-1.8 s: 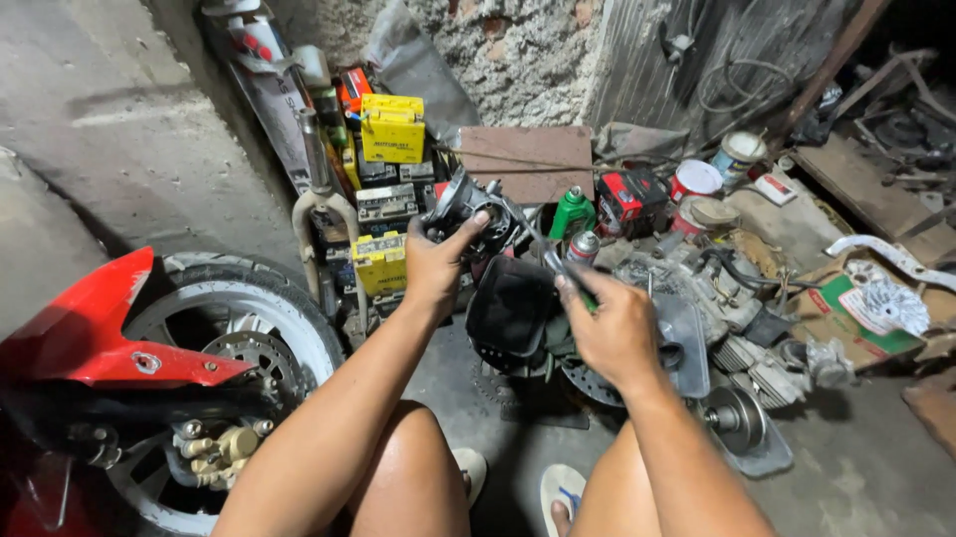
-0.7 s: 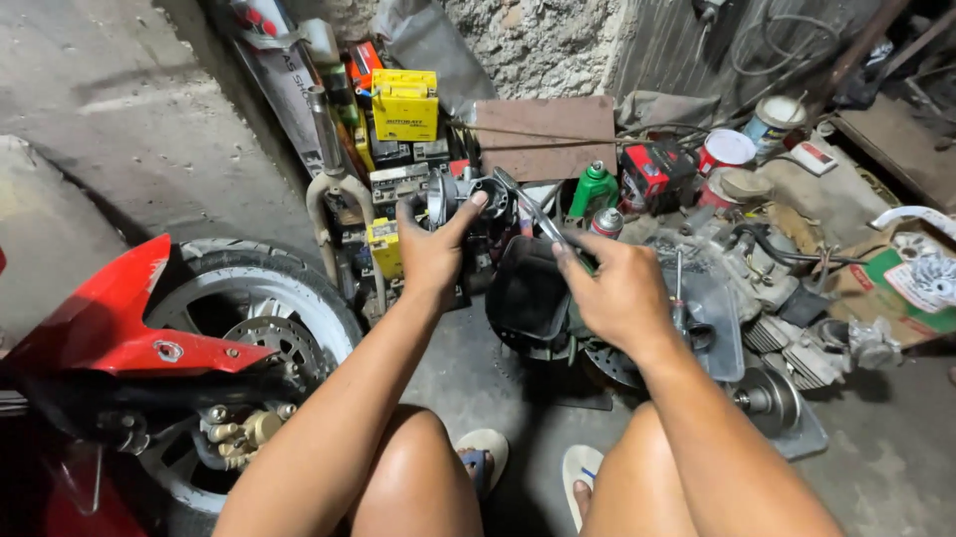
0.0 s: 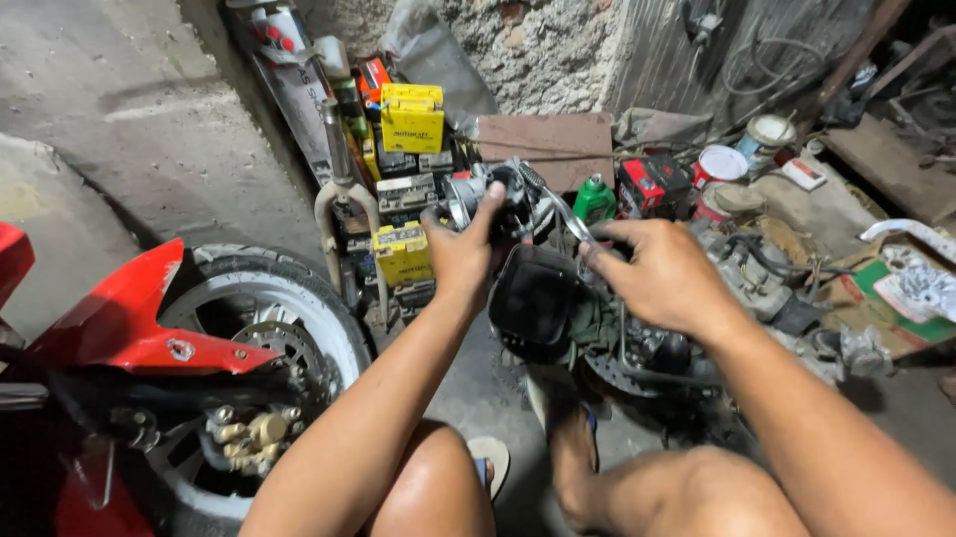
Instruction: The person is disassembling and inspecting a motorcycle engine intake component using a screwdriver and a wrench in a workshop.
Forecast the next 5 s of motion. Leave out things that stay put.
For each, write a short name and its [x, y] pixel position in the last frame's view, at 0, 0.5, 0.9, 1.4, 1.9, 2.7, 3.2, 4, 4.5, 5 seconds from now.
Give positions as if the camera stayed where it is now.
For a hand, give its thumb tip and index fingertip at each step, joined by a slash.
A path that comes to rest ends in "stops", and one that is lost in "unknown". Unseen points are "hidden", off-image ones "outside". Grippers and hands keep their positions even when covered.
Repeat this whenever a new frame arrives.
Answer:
silver metal carburetor: [487, 201] [528, 187] [515, 192] [487, 192] [464, 207] [485, 203] [493, 198] [488, 192] [493, 202] [501, 208]
metal wrench with green and black handle: [572, 221] [599, 211] [579, 204] [568, 220] [557, 247] [563, 234] [567, 231] [560, 221] [572, 233] [577, 241]
left hand: [501, 191]/[457, 209] [540, 162]/[488, 181] [526, 176]/[479, 192] [495, 177]/[449, 194] [471, 193]/[407, 214] [497, 186]/[446, 206] [493, 178]/[452, 197] [491, 172]/[456, 198] [504, 177]/[451, 206] [515, 182]/[460, 207]
right hand: [595, 261]/[590, 250] [616, 254]/[611, 238] [596, 244]/[594, 230] [598, 263]/[591, 248] [586, 295]/[580, 274] [585, 281]/[583, 263] [592, 278]/[590, 266] [586, 268]/[590, 253] [592, 282]/[594, 265] [591, 292]/[593, 270]

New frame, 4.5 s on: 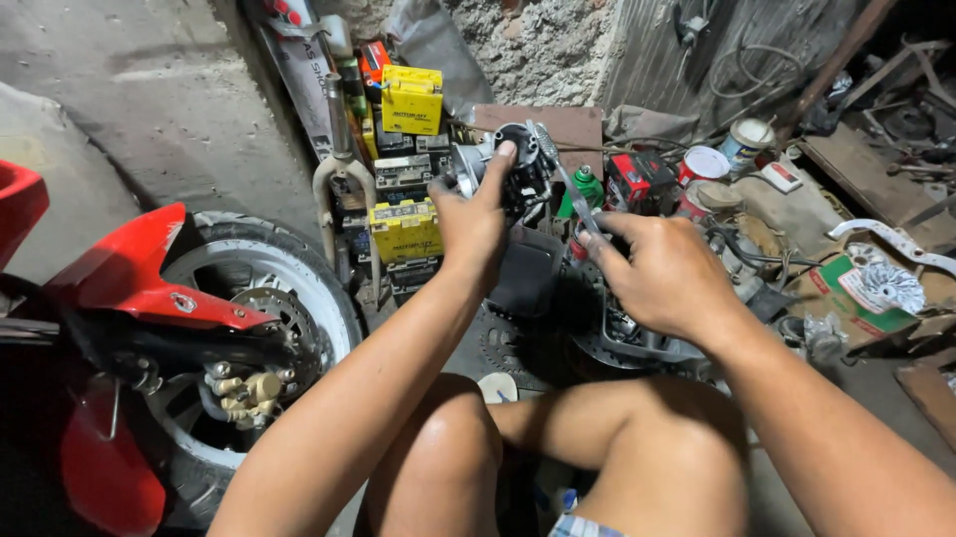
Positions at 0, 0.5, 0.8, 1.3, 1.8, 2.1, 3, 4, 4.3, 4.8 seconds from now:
silver metal carburetor: [503, 169] [512, 175] [510, 167] [494, 175] [493, 195] [492, 198] [484, 206] [493, 219] [492, 220] [501, 202]
metal wrench with green and black handle: [578, 200] [583, 208] [582, 206] [559, 202] [551, 223] [552, 233] [547, 233] [554, 295] [555, 302] [573, 270]
left hand: [519, 143]/[461, 173] [530, 147]/[470, 174] [522, 141]/[467, 169] [509, 151]/[456, 178] [510, 176]/[469, 194] [512, 176]/[469, 194] [495, 188]/[457, 205] [496, 205]/[464, 225] [491, 203]/[461, 226] [498, 184]/[468, 207]
right hand: [595, 246]/[596, 232] [594, 254]/[595, 237] [595, 255]/[591, 239] [573, 239]/[568, 232] [562, 258]/[559, 251] [560, 267]/[558, 264] [562, 274]/[559, 262] [562, 317]/[573, 310] [565, 319]/[578, 307] [582, 293]/[582, 292]

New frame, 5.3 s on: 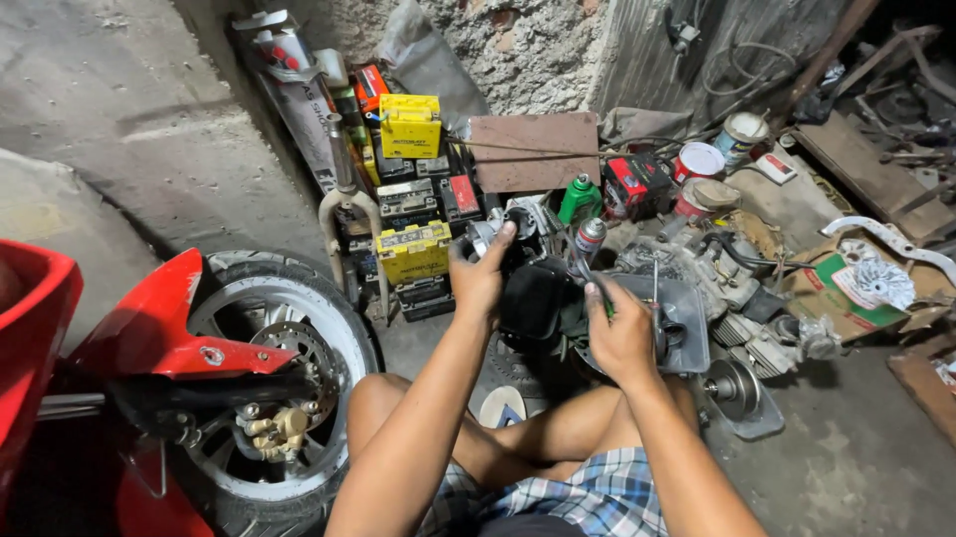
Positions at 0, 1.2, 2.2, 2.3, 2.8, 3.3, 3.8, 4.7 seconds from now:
silver metal carburetor: [505, 237] [497, 237] [501, 242] [501, 242] [518, 245] [522, 243] [520, 247] [518, 261]
metal wrench with green and black handle: [583, 268] [573, 246] [570, 241] [569, 245] [578, 244] [592, 240] [600, 246] [587, 254]
left hand: [509, 223]/[476, 235] [527, 263]/[472, 215] [511, 279]/[489, 219] [512, 278]/[489, 218] [520, 283]/[509, 226] [528, 281]/[529, 242] [532, 275]/[511, 231] [516, 264]/[489, 233]
right hand: [592, 289]/[586, 277] [588, 272]/[585, 261] [588, 272]/[591, 259] [588, 271]/[588, 260] [591, 272]/[596, 261] [605, 270]/[616, 264] [612, 271]/[611, 260] [619, 270]/[619, 257]

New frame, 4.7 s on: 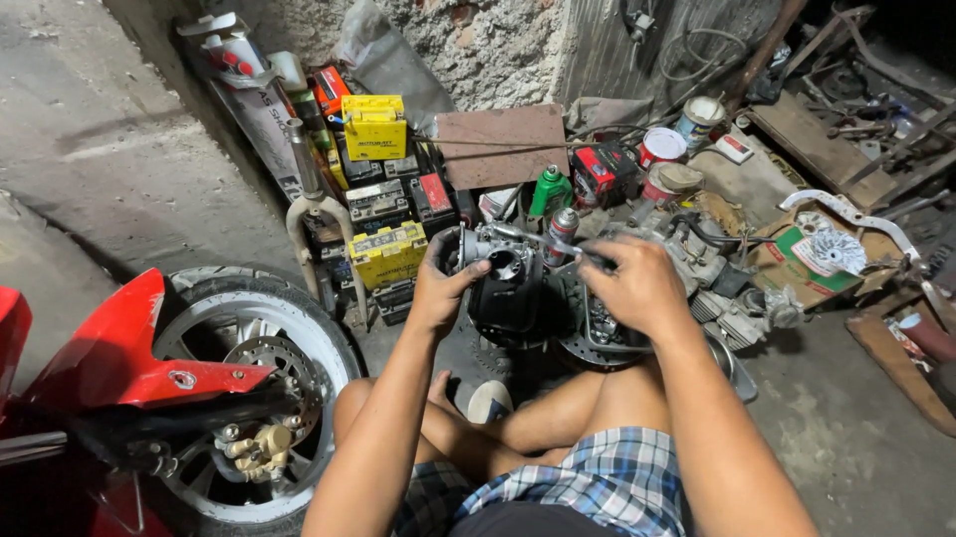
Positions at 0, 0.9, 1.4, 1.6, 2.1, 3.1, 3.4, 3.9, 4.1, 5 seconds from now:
silver metal carburetor: [494, 260] [487, 262] [490, 263] [487, 257] [493, 255] [484, 240] [482, 235] [489, 238] [494, 243] [491, 248]
metal wrench with green and black handle: [562, 248] [570, 245] [574, 247] [579, 248] [581, 242] [568, 245] [560, 260] [549, 262] [557, 264] [572, 262]
left hand: [492, 262]/[462, 233] [479, 267]/[464, 241] [482, 269]/[468, 238] [478, 266]/[463, 236] [485, 255]/[465, 236] [499, 254]/[454, 229] [485, 239]/[444, 229] [511, 259]/[459, 225] [514, 263]/[465, 227] [512, 269]/[465, 234]
right hand: [593, 261]/[593, 249] [598, 263]/[594, 250] [600, 265]/[594, 250] [601, 269]/[596, 251] [600, 264]/[597, 247] [587, 274]/[587, 258] [579, 287]/[574, 274] [574, 285]/[565, 266] [590, 289]/[580, 270] [603, 287]/[597, 273]

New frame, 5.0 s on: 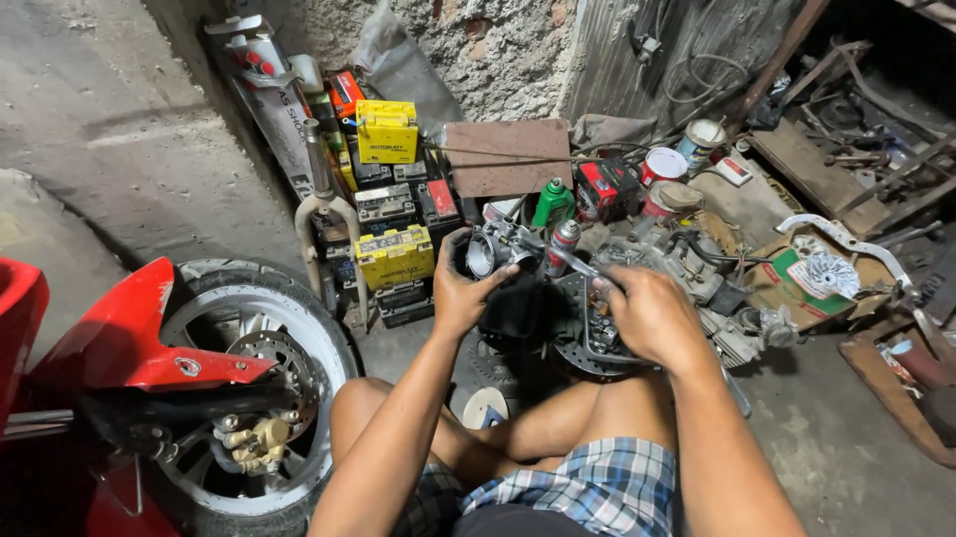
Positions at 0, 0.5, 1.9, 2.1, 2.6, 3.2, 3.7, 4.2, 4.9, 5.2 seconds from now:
silver metal carburetor: [497, 248] [495, 245] [483, 238] [470, 234] [463, 232] [476, 253] [490, 267] [506, 260] [507, 281] [500, 281]
metal wrench with green and black handle: [577, 264] [558, 271] [558, 259] [553, 268] [541, 274] [566, 302] [576, 303] [588, 285] [570, 307] [561, 311]
left hand: [518, 269]/[472, 233] [525, 264]/[472, 228] [471, 232]/[449, 239] [453, 225]/[443, 244] [446, 229]/[441, 248] [457, 256]/[445, 269] [477, 255]/[457, 268] [496, 249]/[475, 255] [492, 276]/[478, 281] [477, 275]/[467, 278]
right hand: [607, 290]/[601, 277] [583, 297]/[580, 299] [575, 283]/[575, 274] [569, 293]/[574, 283] [562, 304]/[566, 296] [584, 334]/[585, 324] [599, 328]/[604, 315] [604, 308]/[604, 300] [586, 333]/[585, 319] [578, 333]/[577, 323]

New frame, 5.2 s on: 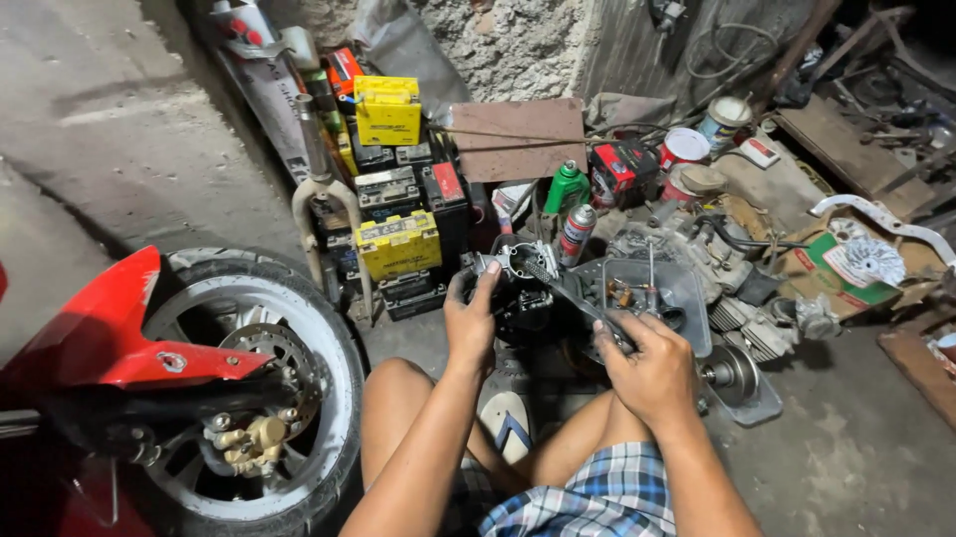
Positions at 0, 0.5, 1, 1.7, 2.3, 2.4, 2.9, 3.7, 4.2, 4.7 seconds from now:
silver metal carburetor: [515, 273] [507, 283] [519, 284] [524, 287] [529, 291] [527, 289] [534, 293] [537, 290] [523, 261] [517, 255]
metal wrench with green and black handle: [584, 306] [580, 301] [591, 285] [599, 273] [590, 277] [593, 275] [602, 275] [594, 270] [577, 257] [572, 263]
left hand: [489, 266]/[479, 269] [498, 274]/[473, 271] [518, 270]/[483, 263] [524, 279]/[492, 270] [531, 281]/[499, 272] [526, 281]/[497, 273] [532, 283]/[503, 276] [538, 277]/[506, 271] [530, 256]/[488, 248] [530, 252]/[481, 241]
right hand: [603, 330]/[602, 319] [605, 325]/[609, 315] [615, 298]/[627, 281] [632, 280]/[650, 261] [610, 288]/[620, 266] [622, 280]/[633, 260] [628, 286]/[633, 268] [625, 255]/[610, 265] [617, 257]/[591, 260] [596, 275]/[587, 266]

